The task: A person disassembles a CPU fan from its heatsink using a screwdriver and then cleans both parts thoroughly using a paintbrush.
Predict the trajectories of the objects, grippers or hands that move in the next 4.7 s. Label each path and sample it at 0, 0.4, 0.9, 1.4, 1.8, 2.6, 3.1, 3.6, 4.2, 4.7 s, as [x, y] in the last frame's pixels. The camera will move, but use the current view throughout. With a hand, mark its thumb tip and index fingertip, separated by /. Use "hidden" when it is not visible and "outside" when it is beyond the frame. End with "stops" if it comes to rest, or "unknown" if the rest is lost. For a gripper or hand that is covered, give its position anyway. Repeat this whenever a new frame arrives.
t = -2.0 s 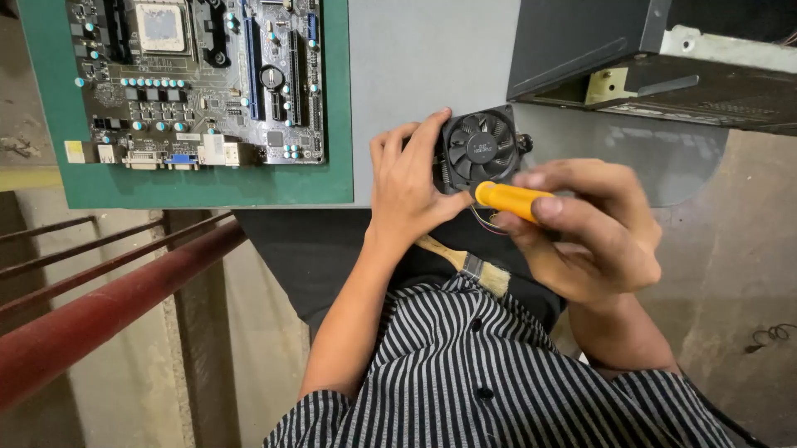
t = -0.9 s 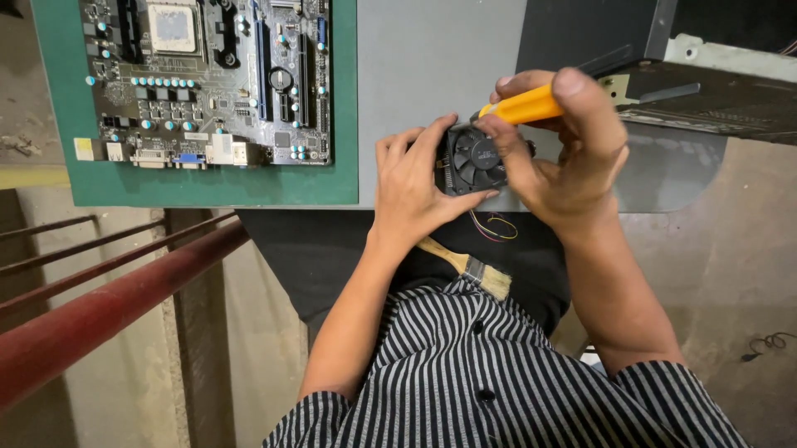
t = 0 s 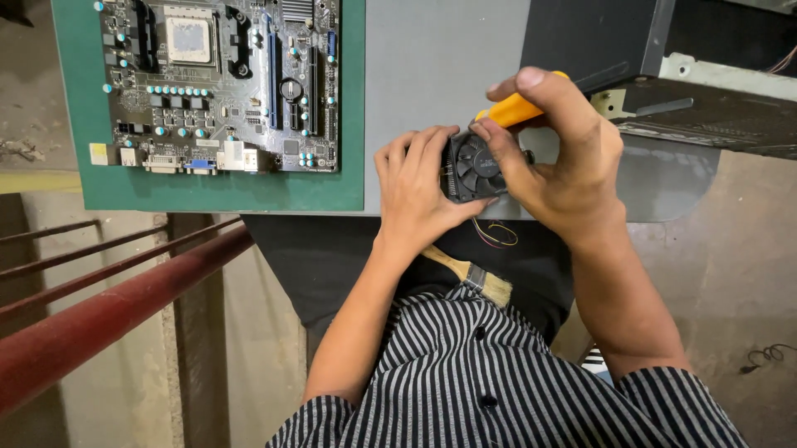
yellow-handled screwdriver: [504, 113] [506, 115] [516, 92] [510, 107] [537, 110] [520, 120] [531, 114] [484, 103] [530, 110] [568, 183]
black CPU fan: [481, 165] [499, 163] stops
left hand: [488, 198]/[454, 129] [490, 199]/[447, 110] [511, 121]/[521, 71] [552, 132]/[553, 42] [526, 126]/[533, 14] [546, 137]/[536, 12] [501, 147]/[541, 31] [484, 109]/[505, 32] [493, 200]/[475, 73] [480, 174]/[454, 91]
right hand: [481, 118]/[528, 75] [511, 117]/[540, 73] [508, 108]/[555, 69] [495, 123]/[541, 87] [533, 124]/[556, 73] [510, 130]/[541, 79] [503, 118]/[541, 67] [498, 135]/[477, 128] [532, 123]/[564, 63] [526, 184]/[540, 138]

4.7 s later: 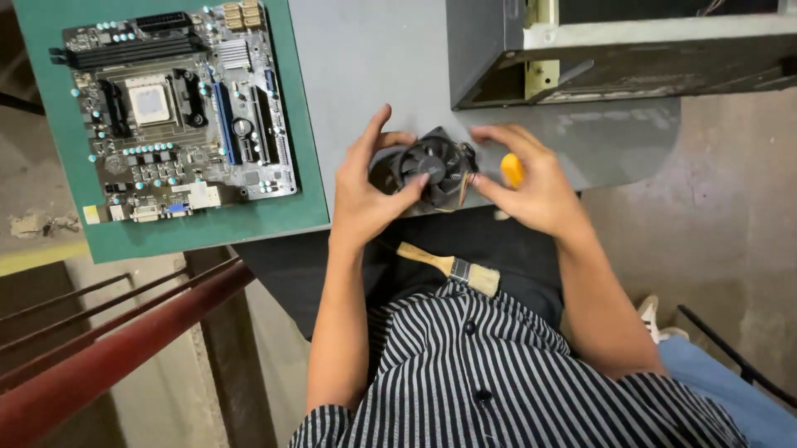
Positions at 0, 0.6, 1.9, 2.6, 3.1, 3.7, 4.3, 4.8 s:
yellow-handled screwdriver: [512, 172] [495, 240] [482, 182] [549, 189] [544, 190] [538, 182] [490, 195] [510, 190]
black CPU fan: [433, 167] [416, 153] [417, 178] [401, 178] stops
left hand: [429, 179]/[383, 109] [419, 198]/[388, 128] [425, 215]/[399, 148] [420, 214]/[388, 149] [411, 222]/[389, 151] [408, 221]/[391, 152] [410, 223]/[391, 154] [414, 224]/[394, 155]
right hand: [474, 180]/[474, 135] [464, 243]/[463, 235] [447, 212]/[448, 147] [532, 177]/[558, 148] [588, 189]/[601, 184] [585, 172]/[595, 166] [488, 205]/[538, 194] [546, 189]/[586, 178]

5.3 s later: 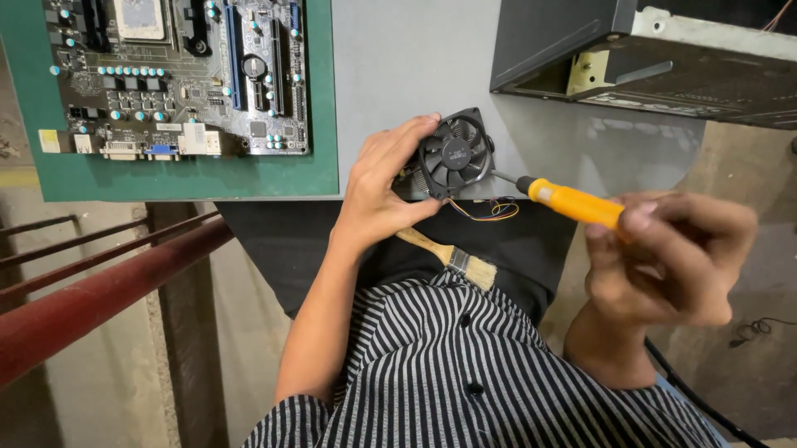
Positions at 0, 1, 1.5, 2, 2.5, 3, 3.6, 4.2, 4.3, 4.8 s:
yellow-handled screwdriver: [560, 199] [555, 181] [560, 182] [562, 178] [571, 159] [582, 230] [591, 182] [551, 171] [552, 171] [624, 186]
black CPU fan: [456, 153] [451, 151] [451, 153] [450, 155] [453, 156] [466, 161] [425, 109] outside outside outside
left hand: [439, 204]/[435, 124] [436, 202]/[434, 117] [436, 203]/[434, 116] [454, 194]/[431, 116] [458, 195]/[434, 118] [466, 194]/[448, 123] [449, 157]/[390, 58] [449, 41]/outside [446, 41]/outside [437, 164]/[413, 89]
right hand: [596, 213]/[633, 218] [569, 207]/[603, 202] [555, 211]/[622, 204] [590, 243]/[622, 200] [615, 174]/[659, 139] [598, 286]/[666, 272] [554, 177]/[557, 147] [529, 156]/[525, 144] [531, 157]/[526, 145] [611, 187]/[652, 142]

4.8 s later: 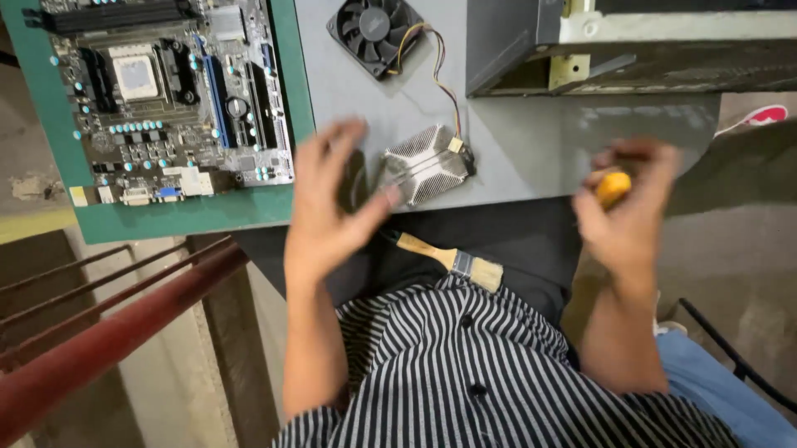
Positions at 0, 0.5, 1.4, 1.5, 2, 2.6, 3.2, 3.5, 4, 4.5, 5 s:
yellow-handled screwdriver: [611, 188] [555, 126] [558, 115] stops
metal retention clip with black lever: [430, 165] [430, 165] [430, 184] [446, 187] [415, 214] [451, 244] [379, 222] [405, 238] [427, 242] [444, 226] [449, 237]
wooden-handled paintbrush: [448, 259] [448, 259] [448, 259] [448, 259] [448, 259] [448, 259] [456, 266] [631, 306] [519, 308] [530, 310] [631, 255]
left hand: [399, 193]/[364, 127] [434, 209]/[382, 134] [428, 203]/[391, 134] [436, 218]/[396, 139] [374, 250]/[372, 219] [442, 277]/[451, 259] [365, 235]/[397, 229] [399, 272]/[418, 243] [426, 272]/[424, 229] [425, 260]/[429, 229] [433, 266]/[428, 241]
right hand: [590, 193]/[625, 144] [514, 150]/[508, 121] [475, 198]/[482, 188] [487, 203]/[499, 195] [458, 223]/[470, 212] [482, 241]/[486, 231] [457, 282]/[463, 270] [587, 334]/[591, 303] [475, 285]/[491, 275] [466, 285]/[473, 272] [571, 266]/[599, 223]

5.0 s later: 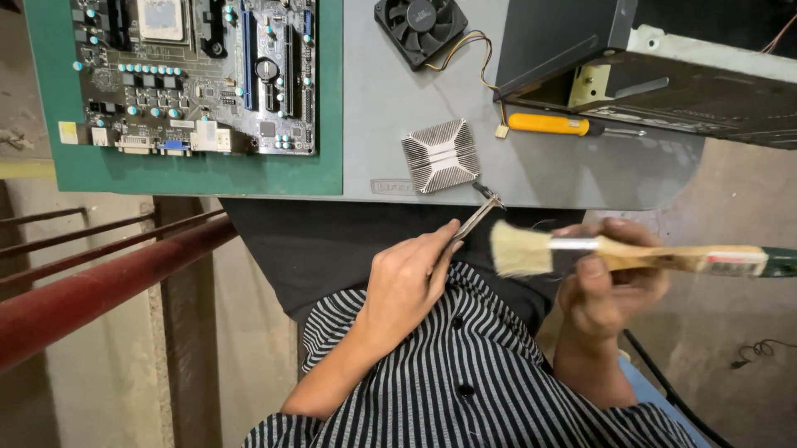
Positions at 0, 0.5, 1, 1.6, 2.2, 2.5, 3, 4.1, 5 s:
metal retention clip with black lever: [473, 220] [472, 221] [466, 215] [482, 221] [498, 258] [464, 254] [462, 250] [448, 250] [453, 258]
wooden-handled paintbrush: [641, 255] [514, 292] [644, 225] [677, 255] [707, 239] [706, 236] [597, 255] [615, 271] [589, 334]
left hand: [452, 248]/[451, 222] [467, 244]/[471, 224] [459, 234]/[456, 212] [451, 241]/[455, 228] [449, 265]/[469, 251] [435, 258]/[444, 251] [455, 269]/[468, 234] [454, 276]/[455, 252] [455, 284]/[454, 266]
right hand: [588, 259]/[621, 220] [479, 263]/[493, 248] [611, 222]/[638, 200] [658, 268]/[689, 237] [703, 239]/[716, 214] [679, 229]/[699, 211] [511, 255]/[559, 216] [472, 287]/[511, 250] [466, 281]/[496, 272]

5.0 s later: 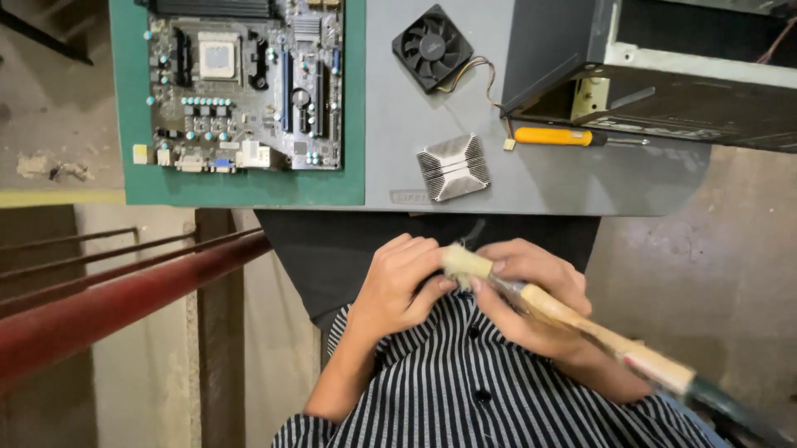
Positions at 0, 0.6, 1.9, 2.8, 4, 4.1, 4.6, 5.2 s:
metal retention clip with black lever: [456, 259] [448, 250] [462, 275] [469, 278] [469, 261] [464, 253] [460, 251] [468, 252]
wooden-handled paintbrush: [585, 329] [574, 324] [608, 246] [651, 257] [556, 315] [557, 306] [550, 313] [574, 300]
left hand: [456, 280]/[457, 268] [435, 236]/[459, 264] [466, 286]/[450, 274] [475, 287]/[465, 289] [468, 282]/[479, 239] [459, 275]/[474, 235] [450, 275]/[424, 202] [458, 277]/[448, 215]
right hand: [469, 282]/[495, 271] [487, 278]/[517, 269] [506, 278]/[510, 242] [523, 253]/[550, 231] [497, 248]/[502, 242] [492, 248]/[500, 235] [480, 261]/[487, 246] [491, 258]/[502, 233]

